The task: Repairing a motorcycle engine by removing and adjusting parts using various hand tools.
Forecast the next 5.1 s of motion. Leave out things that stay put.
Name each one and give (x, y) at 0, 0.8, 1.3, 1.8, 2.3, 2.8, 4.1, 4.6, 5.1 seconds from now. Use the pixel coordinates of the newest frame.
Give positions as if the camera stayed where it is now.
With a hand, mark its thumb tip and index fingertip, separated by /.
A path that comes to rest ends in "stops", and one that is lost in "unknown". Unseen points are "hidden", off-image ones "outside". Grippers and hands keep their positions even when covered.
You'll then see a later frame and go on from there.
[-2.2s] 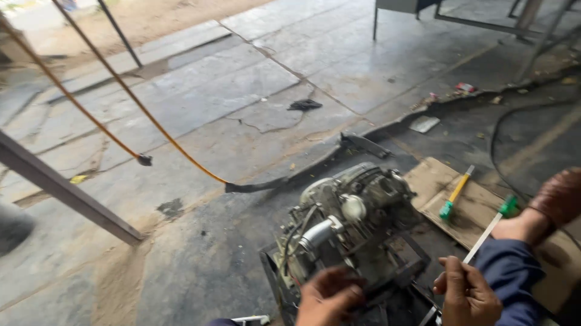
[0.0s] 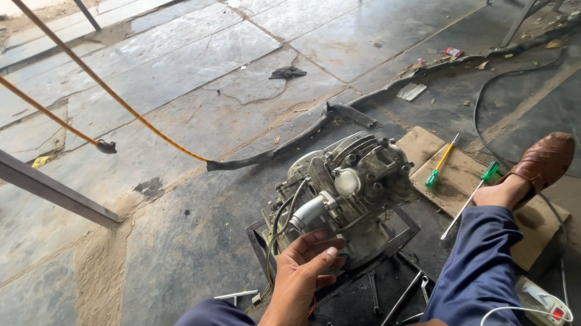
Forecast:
metal ring spanner: hidden (421, 235) (391, 243) (377, 258) (368, 261) (420, 279) hidden hidden hidden
left hand: (333, 249)/(329, 235) (334, 252)/(328, 237) (336, 253)/(330, 238) (334, 253)/(327, 237) (332, 251)/(326, 236) (326, 245)/(323, 232) (329, 235)/(328, 227) (319, 235)/(311, 217) (320, 235)/(316, 229)

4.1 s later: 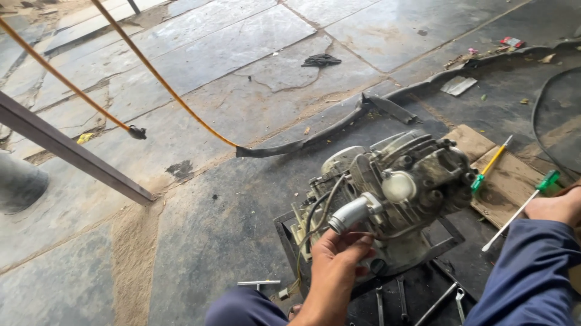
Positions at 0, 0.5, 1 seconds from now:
left hand: (367, 237)/(365, 228) (356, 236)/(347, 215) (361, 239)/(357, 231)

